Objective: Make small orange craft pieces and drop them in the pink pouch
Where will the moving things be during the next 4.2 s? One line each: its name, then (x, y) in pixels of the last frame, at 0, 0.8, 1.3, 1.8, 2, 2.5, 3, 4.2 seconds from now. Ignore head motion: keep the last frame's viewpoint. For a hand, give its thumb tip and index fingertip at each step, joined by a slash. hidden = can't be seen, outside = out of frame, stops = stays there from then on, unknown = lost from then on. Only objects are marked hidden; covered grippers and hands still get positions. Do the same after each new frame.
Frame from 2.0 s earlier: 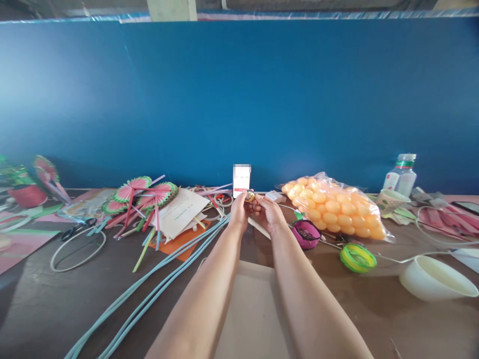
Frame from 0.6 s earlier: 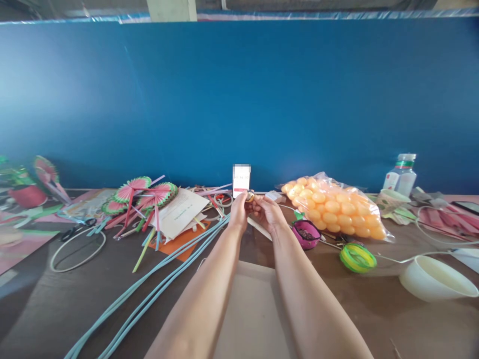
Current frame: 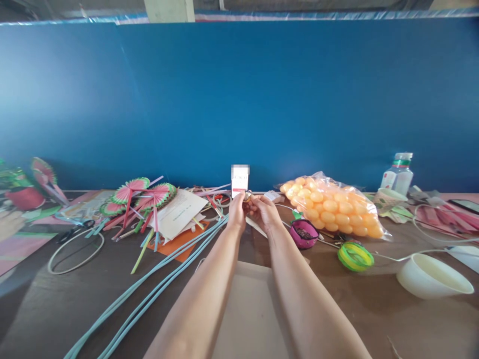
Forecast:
right hand: (250, 195)/(254, 200) (251, 194)/(249, 195) (250, 195)/(250, 196) (249, 196)/(249, 195) (250, 195)/(248, 195) (248, 196)/(247, 195) (249, 194)/(248, 196) (255, 235)/(253, 225)

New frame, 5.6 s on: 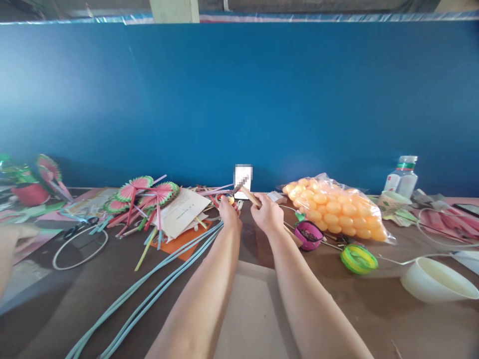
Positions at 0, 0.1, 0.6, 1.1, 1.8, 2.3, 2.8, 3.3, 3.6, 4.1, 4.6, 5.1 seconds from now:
small hammer with wooden handle: (255, 201) (255, 204) (254, 202) (255, 205) (255, 202) (254, 203) (255, 204) (255, 204) (255, 204) (255, 202) (258, 203) (257, 218)
right hand: (255, 206)/(252, 196) (254, 208)/(250, 199) (255, 207)/(251, 198) (255, 207)/(251, 198) (255, 207)/(251, 198) (255, 207)/(251, 198) (255, 208)/(251, 199) (256, 207)/(252, 199) (255, 207)/(251, 199) (255, 207)/(252, 198) (259, 208)/(256, 200) (256, 218)/(255, 216)

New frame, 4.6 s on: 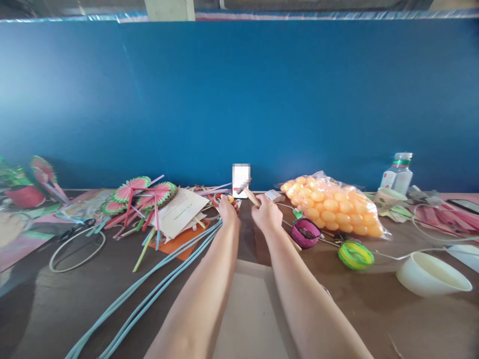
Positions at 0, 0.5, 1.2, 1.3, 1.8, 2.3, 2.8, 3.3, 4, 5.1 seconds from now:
small orange and red craft piece: (231, 200) (232, 200) (246, 196) (248, 196) (248, 197) (250, 196) (250, 197) (248, 200) stops
small hammer with wooden handle: (256, 201) (256, 217) (260, 227) stops
left hand: (222, 194)/(231, 197) (224, 193)/(233, 196) (241, 186)/(248, 192) (243, 186)/(250, 192) (245, 187)/(250, 193) (246, 187)/(251, 194) (246, 186)/(252, 194) (243, 189)/(249, 198) stops
right hand: (257, 207)/(255, 199) (254, 217)/(254, 214) (253, 193)/(249, 193) (255, 192)/(250, 192) (250, 195)/(250, 193) (251, 193)/(251, 193) (251, 193)/(251, 193) (257, 193)/(255, 198) (267, 193)/(263, 197) (311, 232)/(305, 232)

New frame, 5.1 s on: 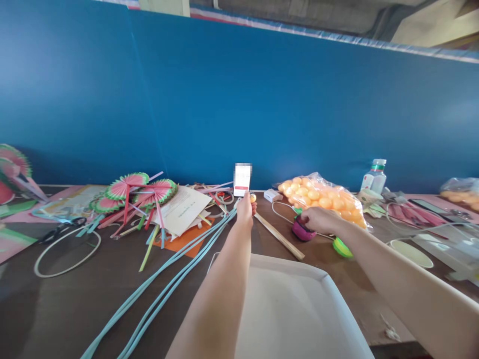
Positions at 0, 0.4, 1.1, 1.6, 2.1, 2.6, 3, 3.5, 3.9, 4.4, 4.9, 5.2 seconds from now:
right hand: (311, 227)/(304, 227) (282, 197)/(284, 195) (254, 197)/(259, 196) (255, 196)/(258, 196) (256, 195)/(259, 195) stops

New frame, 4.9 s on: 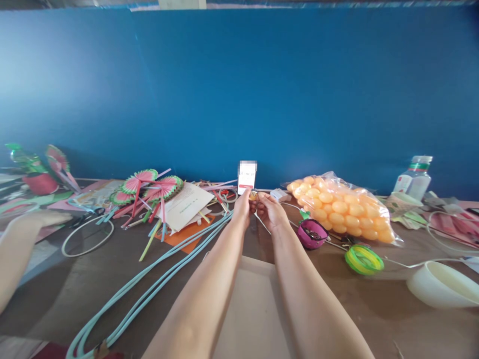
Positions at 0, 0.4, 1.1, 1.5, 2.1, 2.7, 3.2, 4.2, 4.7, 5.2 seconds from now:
small orange and red craft piece: (253, 197) (253, 197) (253, 197) (253, 198) (254, 197) (255, 199) (253, 198) (253, 198) (256, 198) (242, 199)
left hand: (250, 185)/(255, 195) (250, 185)/(255, 195) (252, 185)/(254, 194) (251, 185)/(254, 196) (253, 186)/(255, 196) (253, 187)/(256, 196) (250, 187)/(255, 195) (250, 184)/(256, 195) (255, 185)/(258, 195) (236, 189)/(244, 196)

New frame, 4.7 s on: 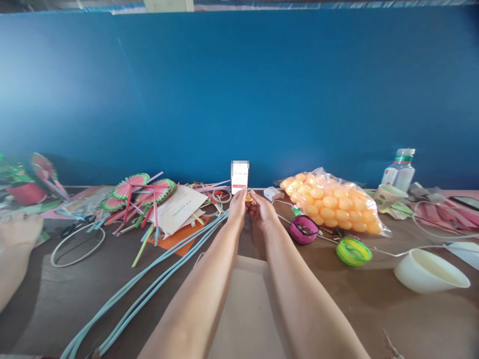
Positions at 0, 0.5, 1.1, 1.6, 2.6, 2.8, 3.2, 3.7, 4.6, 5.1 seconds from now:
small orange and red craft piece: (249, 197) (235, 199) (233, 199) (230, 198) stops
small hammer with wooden handle: (254, 220) (254, 220) (255, 206) (254, 194) (247, 193) (246, 194) stops
left hand: (247, 184)/(251, 194) (229, 190)/(237, 196) (225, 193)/(233, 197) (222, 194)/(229, 197) stops

